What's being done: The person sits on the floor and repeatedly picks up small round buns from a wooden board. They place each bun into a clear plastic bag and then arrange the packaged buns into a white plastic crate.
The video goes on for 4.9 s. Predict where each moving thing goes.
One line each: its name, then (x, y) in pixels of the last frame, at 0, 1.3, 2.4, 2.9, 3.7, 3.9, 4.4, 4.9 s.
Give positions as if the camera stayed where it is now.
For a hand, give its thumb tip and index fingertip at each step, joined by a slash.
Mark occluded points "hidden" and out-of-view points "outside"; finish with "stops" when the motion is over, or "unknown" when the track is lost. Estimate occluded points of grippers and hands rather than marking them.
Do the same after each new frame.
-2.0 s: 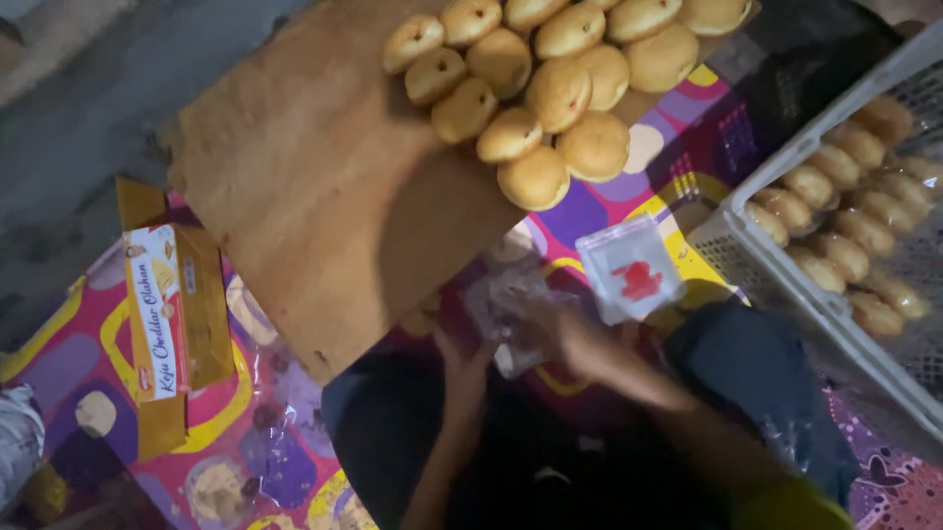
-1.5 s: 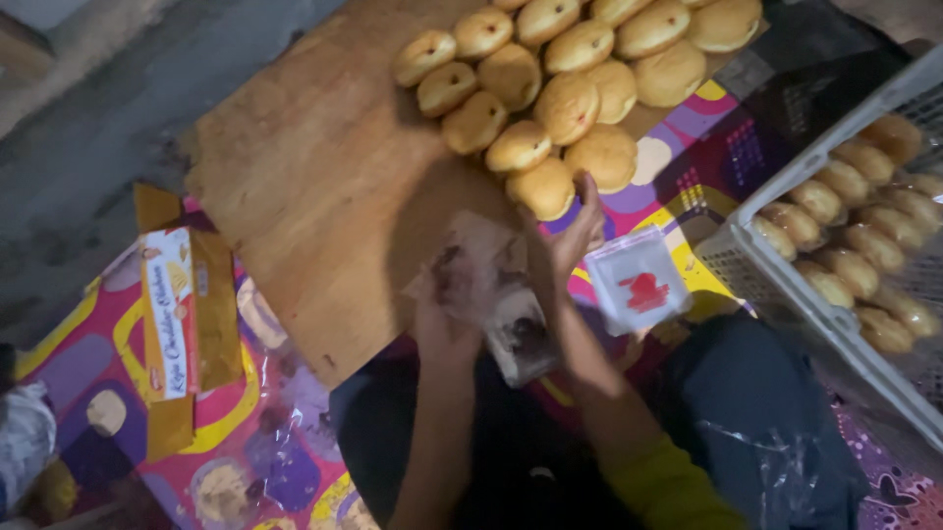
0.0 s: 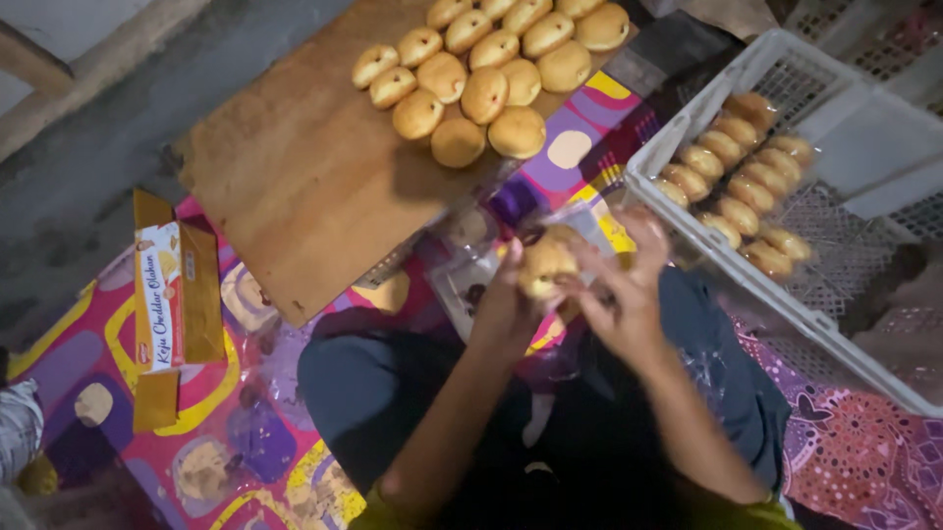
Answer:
round golden bun: (548, 265) (555, 384) (727, 385) (796, 232) stops
round golden bun: (458, 141) (458, 141) (458, 141) (458, 141) (458, 141) (458, 141) (458, 141) (480, 236)
clear printed plastic bag: (551, 268) (554, 374) (727, 379) (796, 231) stops
clear printed plastic bag: hidden hidden hidden hidden (477, 299) (466, 282) (411, 271) (424, 238)
left hand: (528, 252)/(558, 239) (524, 303)/(562, 305) (660, 398)/(661, 379) (516, 344)/(514, 330) (469, 325)/(434, 275) (451, 293)/(426, 273) (369, 271)/(397, 262) (379, 232)/(406, 220)
right hand: (568, 281)/(597, 246) (557, 402)/(535, 350) (753, 380)/(738, 345) (781, 234)/(782, 222) (456, 301)/(458, 296) (466, 301)/(468, 298) (468, 196)/(491, 151) (474, 257)/(514, 176)

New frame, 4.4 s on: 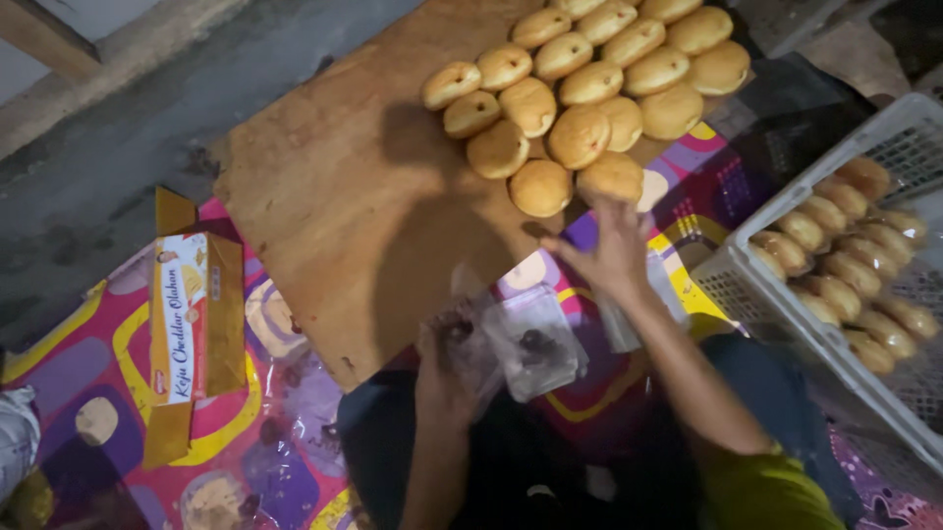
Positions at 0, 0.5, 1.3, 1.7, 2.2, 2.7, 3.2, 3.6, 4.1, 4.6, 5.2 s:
round golden bun: (541, 187) (563, 312) (609, 369) (661, 481) outside (742, 484) (755, 449) outside (934, 293) hidden hidden
clear printed plastic bag: (471, 331) (489, 299) (646, 425) outside outside (791, 500) (787, 467) outside outside hidden hidden
left hand: (425, 327)/(456, 318) (440, 283)/(472, 274) (591, 373)/(604, 347) (617, 428)/(628, 426) (603, 510)/(617, 498) (707, 424)/(722, 424) (713, 449)/(707, 448) (725, 450)/(719, 424) (527, 406)/(522, 388) (518, 377)/(489, 317) (516, 366)/(486, 317)
right hand: (546, 256)/(577, 207) (552, 333)/(618, 255) (648, 364)/(649, 342) (668, 450)/(660, 428) (677, 484)/(668, 392) (767, 448)/(746, 437) (789, 476)/(784, 470) outside (899, 296)/(930, 280) (508, 341)/(505, 316) (507, 344)/(507, 335)

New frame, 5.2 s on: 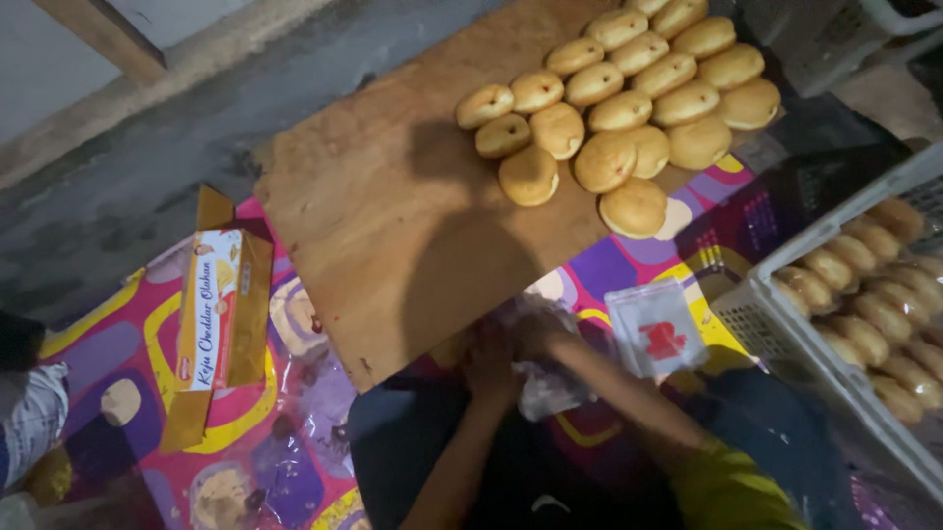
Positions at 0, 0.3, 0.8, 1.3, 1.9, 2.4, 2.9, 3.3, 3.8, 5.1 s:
round golden bun: (529, 175) (529, 175) (520, 176) (618, 336) (646, 377) (668, 440) (629, 526) outside (751, 502) outside
clear printed plastic bag: (536, 336) (531, 352) (484, 288) (580, 328) (659, 397) (669, 446) outside outside (761, 502) outside
left hand: (523, 376)/(496, 325) (496, 362)/(494, 339) (431, 290)/(452, 279) (518, 312)/(547, 288) (612, 368)/(633, 341) (640, 435)/(627, 391) (598, 499)/(614, 495) outside (711, 462)/(710, 455) outside/(705, 529)
right hand: (516, 353)/(516, 344) (548, 427)/(522, 374) (517, 215)/(541, 138) (615, 379)/(699, 311) (639, 423)/(780, 370) (690, 398)/(685, 392) (727, 447)/(740, 427) outside/(642, 493) (802, 492)/(777, 473) outside

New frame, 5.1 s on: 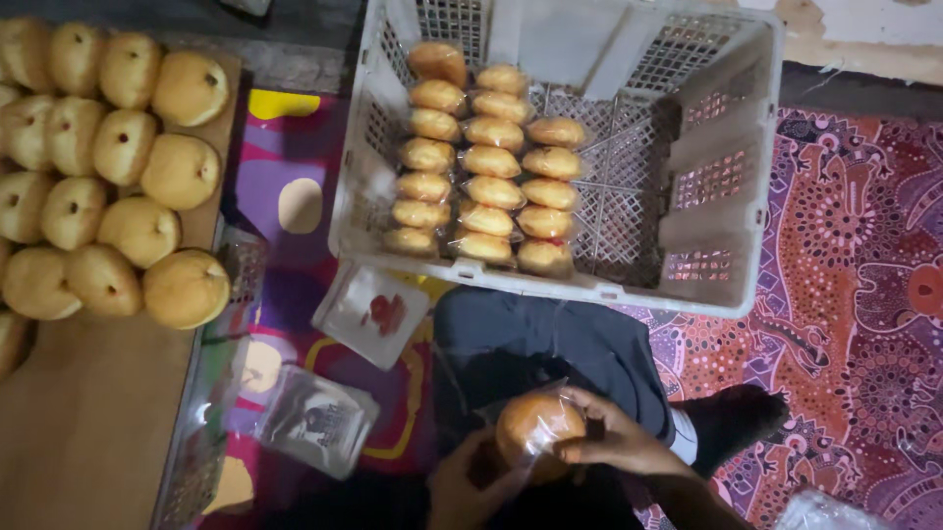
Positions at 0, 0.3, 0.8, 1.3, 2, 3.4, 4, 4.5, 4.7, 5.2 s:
round golden bun: (539, 431) (542, 433) (590, 94) (566, 95) stops
round golden bun: (7, 342) (7, 342) (7, 342) (7, 342) (7, 342) (198, 479) (276, 443) outside outside outside
clear printed plastic bag: (536, 427) (539, 428) (587, 94) (566, 95) stops
clear printed plastic bag: hidden hidden hidden hidden (283, 426) outside (250, 486) outside outside outside
left hand: (523, 477)/(505, 433) (512, 472)/(500, 443) (420, 462)/(417, 438) (297, 478)/(286, 463) (302, 451)/(228, 440) (127, 516)/(140, 474) (215, 497)/(244, 428) (294, 517)/(316, 483) outside/(351, 521) outside
right hand: (564, 458)/(547, 399) (566, 453)/(549, 398) (596, 126)/(604, 85) (477, 176)/(469, 155) (292, 430)/(298, 420) outside/(118, 471) outside/(226, 509) outside/(276, 524) (366, 525)/(359, 514) outside

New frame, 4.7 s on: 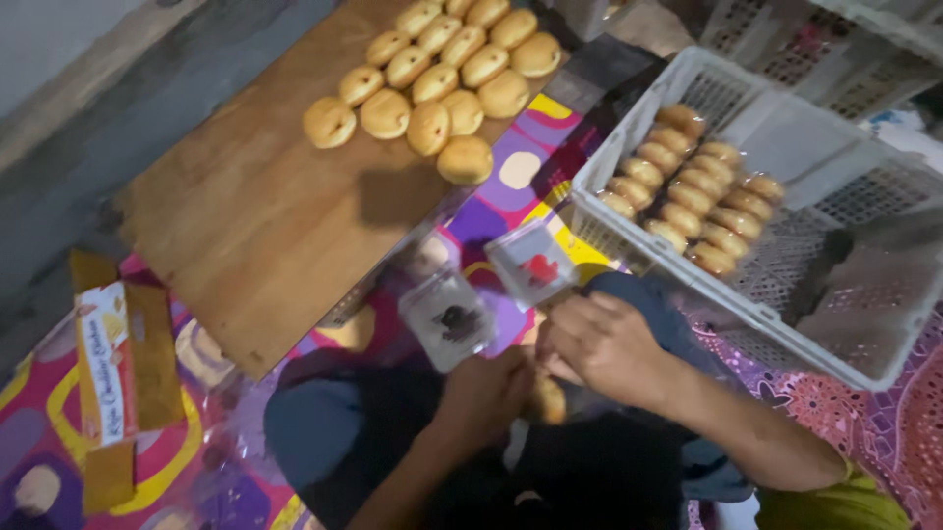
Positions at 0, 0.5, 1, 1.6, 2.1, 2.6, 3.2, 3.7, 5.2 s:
round golden bun: (544, 397) (544, 426) (653, 350) (650, 366) (849, 288) (771, 311) (775, 300) stops
clear printed plastic bag: (547, 390) (547, 422) (660, 341) (653, 369) (849, 285) (771, 309) (775, 300) stops
left hand: (523, 374)/(523, 366) (524, 411)/(533, 403) (624, 331)/(629, 324) (615, 380)/(620, 374) (541, 362)/(544, 343) (462, 378)/(465, 364) (439, 375)/(443, 363) (402, 354)/(401, 343) (274, 292)/(287, 276)
right hand: (567, 351)/(572, 337) (581, 460)/(551, 407) (706, 338)/(687, 337) (688, 378)/(684, 364) (831, 324)/(837, 293) (764, 331)/(756, 301) (755, 278)/(759, 246) (721, 267)/(715, 242) (324, 156)/(342, 93)

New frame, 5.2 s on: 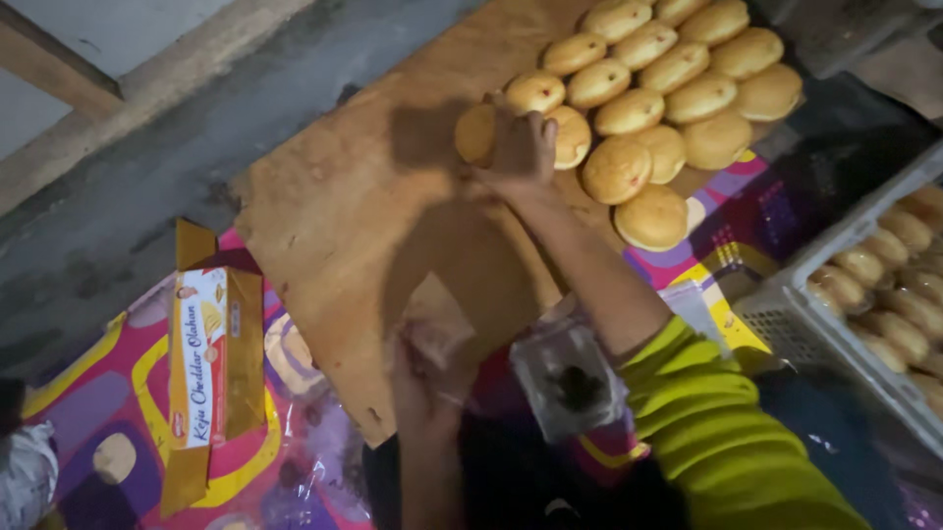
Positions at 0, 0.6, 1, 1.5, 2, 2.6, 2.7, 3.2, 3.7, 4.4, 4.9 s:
round golden bun: (482, 135) (626, 367) (664, 377) outside outside outside outside (750, 527) outside outside outside
clear printed plastic bag: (435, 336) (584, 350) (677, 389) outside outside outside outside (748, 525) outside outside outside
left hand: (394, 337)/(410, 321) (559, 356)/(566, 332) (667, 396)/(688, 382) (725, 483)/(739, 484) outside outside (829, 525)/(814, 513) outside/(717, 522) outside/(710, 502) (587, 476)/(589, 450) (545, 469)/(545, 444)
right hand: (466, 174)/(503, 102) (638, 429)/(738, 341) (746, 478)/(865, 424) outside/(853, 518) outside/(912, 526) outside outside outside outside outside outside

